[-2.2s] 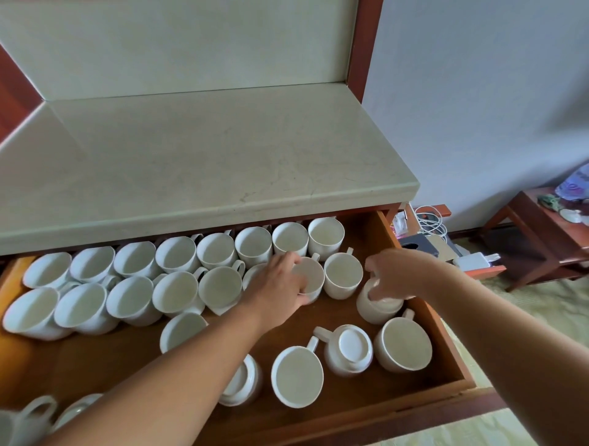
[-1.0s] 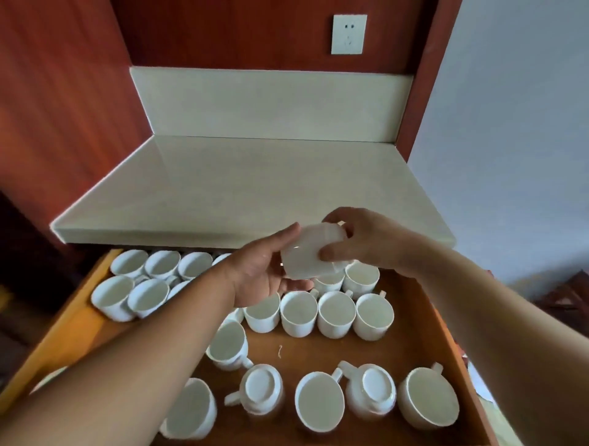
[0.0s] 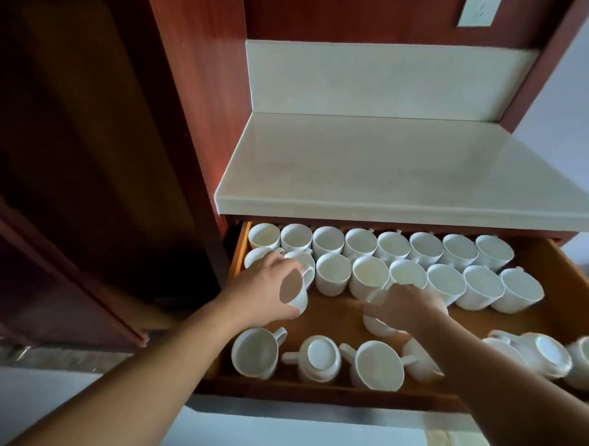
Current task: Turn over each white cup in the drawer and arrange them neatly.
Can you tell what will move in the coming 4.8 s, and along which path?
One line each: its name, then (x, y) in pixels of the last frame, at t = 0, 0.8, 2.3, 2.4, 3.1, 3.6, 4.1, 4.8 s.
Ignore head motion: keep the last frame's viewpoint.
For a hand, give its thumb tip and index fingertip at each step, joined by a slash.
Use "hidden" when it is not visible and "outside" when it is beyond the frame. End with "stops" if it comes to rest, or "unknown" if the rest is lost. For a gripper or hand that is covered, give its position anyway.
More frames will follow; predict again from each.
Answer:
white cup: (289, 290) (275, 301) (264, 300) (264, 301) stops
white cup: (382, 315) (319, 312) (296, 309) (296, 309) (296, 304) stops
white cup: (319, 359) (319, 359) (319, 359) (319, 359) (319, 359) (316, 360) (314, 342) (350, 274)
left hand: (301, 311)/(302, 263) (282, 317)/(284, 281) (278, 301)/(271, 277) (278, 303)/(270, 279) (276, 306)/(264, 278) (273, 350)/(276, 332) (294, 359)/(288, 309) (363, 295)/(341, 269)
right hand: (364, 302)/(388, 309) (313, 329)/(319, 288) (289, 325)/(302, 287) (290, 326)/(301, 287) (288, 318)/(307, 282) (310, 377)/(303, 331) (314, 345)/(313, 315) (354, 276)/(335, 246)

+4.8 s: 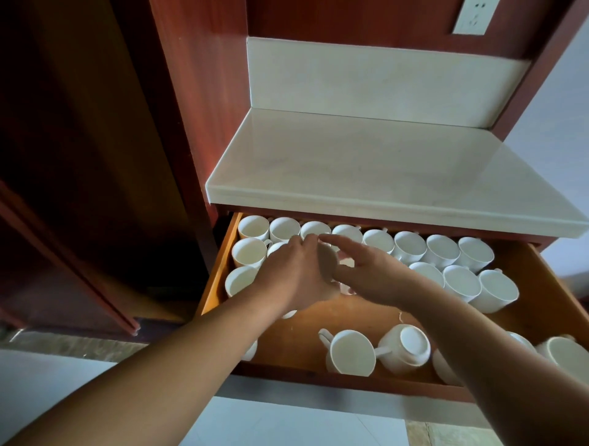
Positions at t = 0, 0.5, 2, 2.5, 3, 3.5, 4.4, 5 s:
white cup: (287, 308) (287, 308) (287, 308) (287, 308) (287, 308) (287, 308) (289, 288) (282, 286)
white cup: (247, 349) hidden (327, 291) (327, 299) stops
white cup: (329, 263) (347, 274) (368, 302) (365, 304) (364, 305) stops
left hand: (340, 282)/(322, 259) (365, 303)/(339, 243) (339, 305)/(322, 280) (349, 312)/(328, 279) (341, 313)/(325, 276) (335, 314)/(324, 274) (320, 308)/(305, 270) (331, 317)/(334, 280)
right hand: (332, 264)/(316, 235) (329, 284)/(325, 258) (353, 317)/(364, 308) (351, 324)/(363, 292) (355, 319)/(362, 282) (350, 315)/(363, 281) (356, 321)/(365, 282) (356, 321)/(363, 281)

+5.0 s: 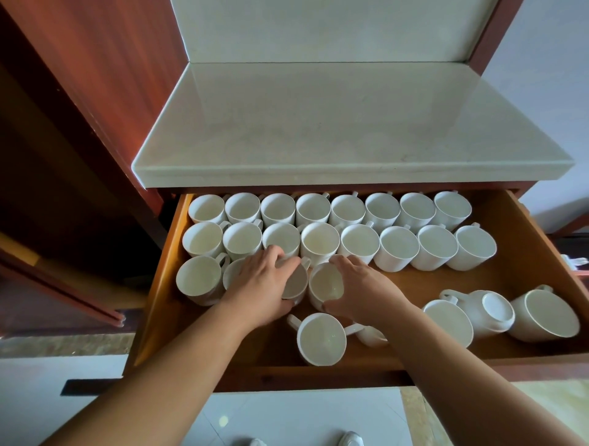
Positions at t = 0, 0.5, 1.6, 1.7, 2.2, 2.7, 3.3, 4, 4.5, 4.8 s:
white cup: (372, 335) (372, 335) (372, 335) (372, 335) (372, 335) (372, 335) (372, 335) (376, 334) (420, 258) (429, 261)
left hand: (297, 300)/(298, 259) (299, 302)/(290, 260) (283, 297)/(279, 298) (284, 294)/(279, 297) (282, 293)/(280, 298) (283, 294)/(281, 296) (283, 292)/(284, 294) (357, 343)/(349, 323) (414, 274)/(379, 231) (416, 270)/(393, 255)
right hand: (324, 301)/(330, 256) (323, 299)/(335, 252) (351, 276)/(349, 269) (351, 274)/(350, 269) (351, 278)/(353, 274) (353, 274)/(353, 271) (353, 277)/(355, 274) (363, 343)/(362, 308) (410, 249)/(381, 251) (407, 245)/(400, 212)

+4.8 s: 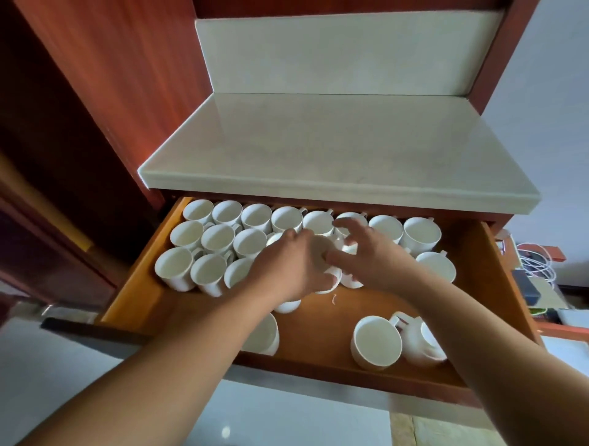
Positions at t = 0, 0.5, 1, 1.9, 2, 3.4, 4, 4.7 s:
white cup: (260, 335) (260, 335) (261, 332) (269, 297) (298, 296) (319, 291) (323, 292) (327, 294)
white cup: (327, 265) (333, 261) (332, 277) (358, 292) (361, 290) (354, 298) (363, 295) (363, 295)
white cup: (423, 342) (423, 342) (423, 342) (423, 342) (423, 342) (423, 342) (423, 342) (436, 339)
left hand: (334, 277)/(319, 262) (348, 292)/(322, 235) (278, 340)/(267, 305) (268, 309)/(266, 278) (295, 314)/(306, 272) (314, 308)/(323, 276) (348, 316)/(364, 278) (363, 363)/(409, 328)
right hand: (322, 252)/(331, 224) (315, 265)/(316, 251) (309, 287)/(330, 265) (344, 293)/(364, 267) (344, 292)/(369, 260) (340, 310)/(363, 280) (400, 299)/(409, 273) (433, 353)/(428, 311)

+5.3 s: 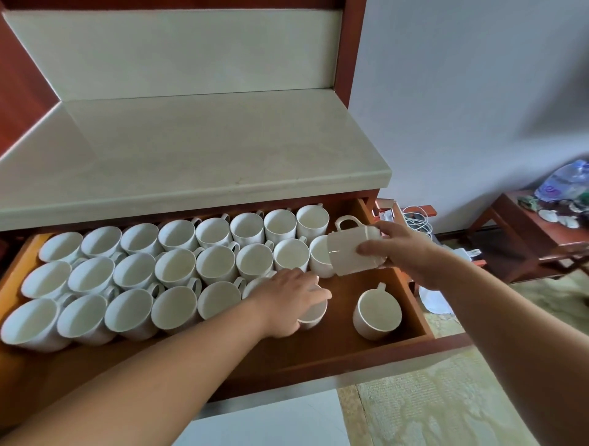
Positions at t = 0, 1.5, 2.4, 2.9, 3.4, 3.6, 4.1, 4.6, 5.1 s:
white cup: (307, 310) (303, 295) stops
white cup: (355, 250) (346, 280) (346, 294) (338, 297) stops
white cup: (376, 314) (374, 319) (389, 308) (361, 279) (183, 304) (103, 336) (6, 389) stops
left hand: (296, 313)/(327, 289) (350, 293)/(365, 247) (338, 295)/(360, 268) (280, 289)/(283, 245) (112, 329)/(123, 315) (44, 333)/(51, 324) outside outside (11, 399)/(7, 360)
right hand: (357, 252)/(361, 234) (369, 334)/(368, 292) (391, 324)/(368, 274) (366, 299)/(342, 254) (166, 321)/(179, 281) (72, 358)/(99, 309) outside outside/(12, 364) (204, 262)/(200, 258)

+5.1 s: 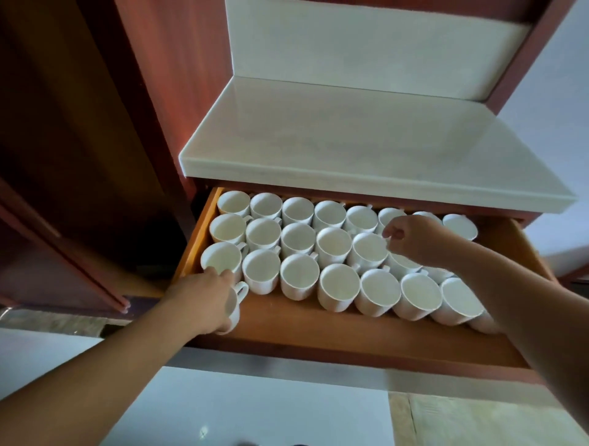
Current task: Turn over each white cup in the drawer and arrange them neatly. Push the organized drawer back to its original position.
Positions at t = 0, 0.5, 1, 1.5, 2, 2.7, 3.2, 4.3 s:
white cup: (338, 287) (338, 287) (345, 289) (344, 288) (346, 284) (345, 278) (367, 292) (367, 292)
white cup: (486, 321) (486, 321) (486, 321) (495, 317) (505, 312) (511, 310) (542, 317) (542, 317)
wooden drawer: (359, 283) (359, 283) (359, 283) (359, 283) (359, 283) (359, 283) (359, 283) (369, 230)
left hand: (229, 319)/(227, 286) (234, 316)/(227, 285) (356, 313)/(361, 269) (349, 303)/(354, 266) (359, 298)/(358, 257) (366, 296)/(370, 301) (349, 317)/(321, 300) (278, 251)/(220, 220)
right hand: (391, 245)/(383, 240) (428, 328)/(417, 271) (444, 310)/(445, 263) (461, 319)/(470, 275) (488, 307)/(499, 267) (493, 321)/(503, 281) (473, 319)/(480, 297) (500, 277)/(574, 278)

